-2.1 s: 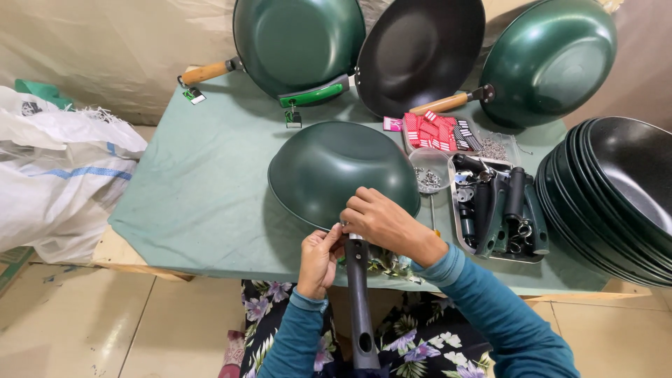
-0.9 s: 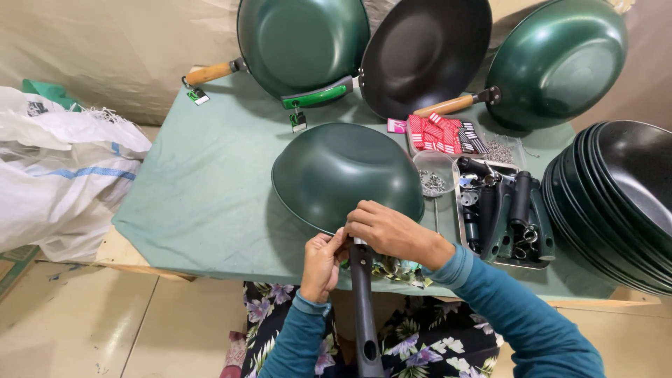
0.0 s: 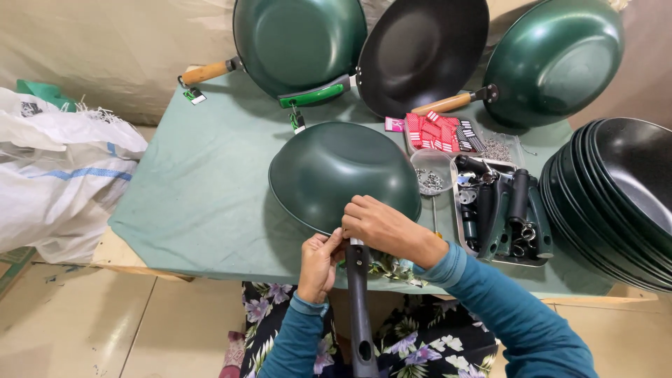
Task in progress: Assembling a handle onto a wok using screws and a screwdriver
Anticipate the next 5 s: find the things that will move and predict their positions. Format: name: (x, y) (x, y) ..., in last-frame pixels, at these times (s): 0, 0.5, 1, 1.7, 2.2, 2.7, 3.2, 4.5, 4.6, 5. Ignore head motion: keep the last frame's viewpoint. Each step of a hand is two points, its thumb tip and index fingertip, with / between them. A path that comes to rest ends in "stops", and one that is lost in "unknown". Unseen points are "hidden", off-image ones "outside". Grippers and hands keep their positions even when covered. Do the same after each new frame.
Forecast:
right hand: (339, 229)/(352, 228) (338, 232)/(352, 230) (339, 232)/(352, 233) (341, 233)/(345, 232) (340, 232)/(346, 223) (343, 226)/(355, 223) (361, 217)/(355, 218) (368, 257)/(365, 254) (380, 246)/(379, 242) (340, 220)/(341, 219)

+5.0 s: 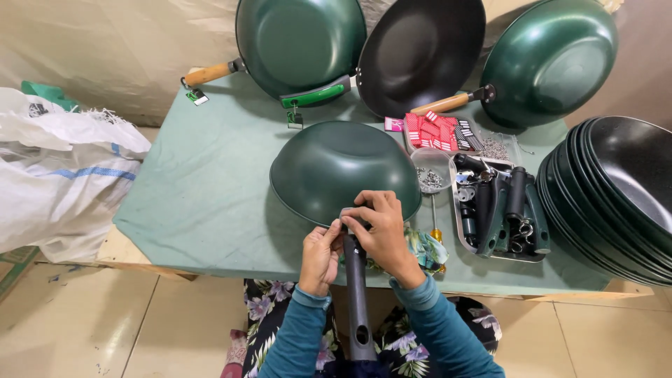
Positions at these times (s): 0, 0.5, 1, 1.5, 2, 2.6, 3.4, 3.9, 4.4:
right hand: (343, 216)/(345, 215) (343, 217)/(343, 214) (344, 218)/(347, 219) (341, 218)/(348, 223) (341, 222)/(351, 225) (341, 224)/(351, 222) (371, 221)/(358, 226) (369, 220)/(348, 222) (367, 219)/(350, 223)

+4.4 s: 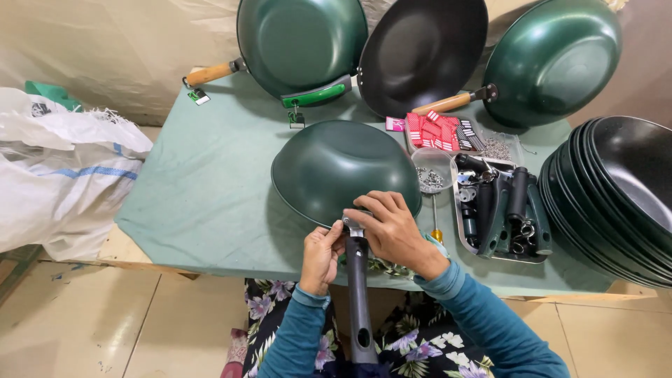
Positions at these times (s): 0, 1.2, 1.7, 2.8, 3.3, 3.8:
green wok with dark handle: (346, 176) (346, 181) (343, 191) (336, 193) (348, 203) (353, 165)
left hand: (340, 223)/(338, 231) (338, 231)/(336, 238) (328, 243)/(325, 251) (260, 236)/(250, 219) (280, 242)/(258, 202) (273, 184)/(274, 190)
right hand: (368, 218)/(351, 222) (344, 228)/(349, 227) (397, 243)/(392, 239) (425, 194)/(417, 177) (448, 199)/(431, 178) (422, 164)/(429, 160)

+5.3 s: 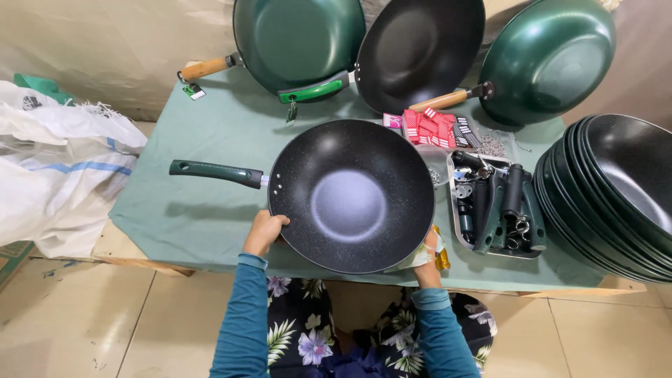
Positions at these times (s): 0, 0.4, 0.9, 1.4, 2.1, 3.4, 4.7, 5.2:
yellow-handled screwdriver: (439, 239) (439, 239) (439, 239) (439, 239) (435, 237) (323, 187) (317, 172) (317, 173)
left hand: (293, 221)/(288, 218) (293, 222)/(287, 223) (294, 220)/(289, 223) (303, 239)/(298, 236) (301, 235)/(300, 237) (317, 196)/(311, 185) (275, 195)/(273, 193) (275, 192)/(272, 194)
right hand: (415, 228)/(420, 219) (427, 227)/(425, 222) (422, 242)/(415, 228) (417, 250)/(416, 230) (432, 258)/(438, 237) (354, 192)/(348, 180) (359, 176)/(357, 168) (363, 172)/(359, 166)

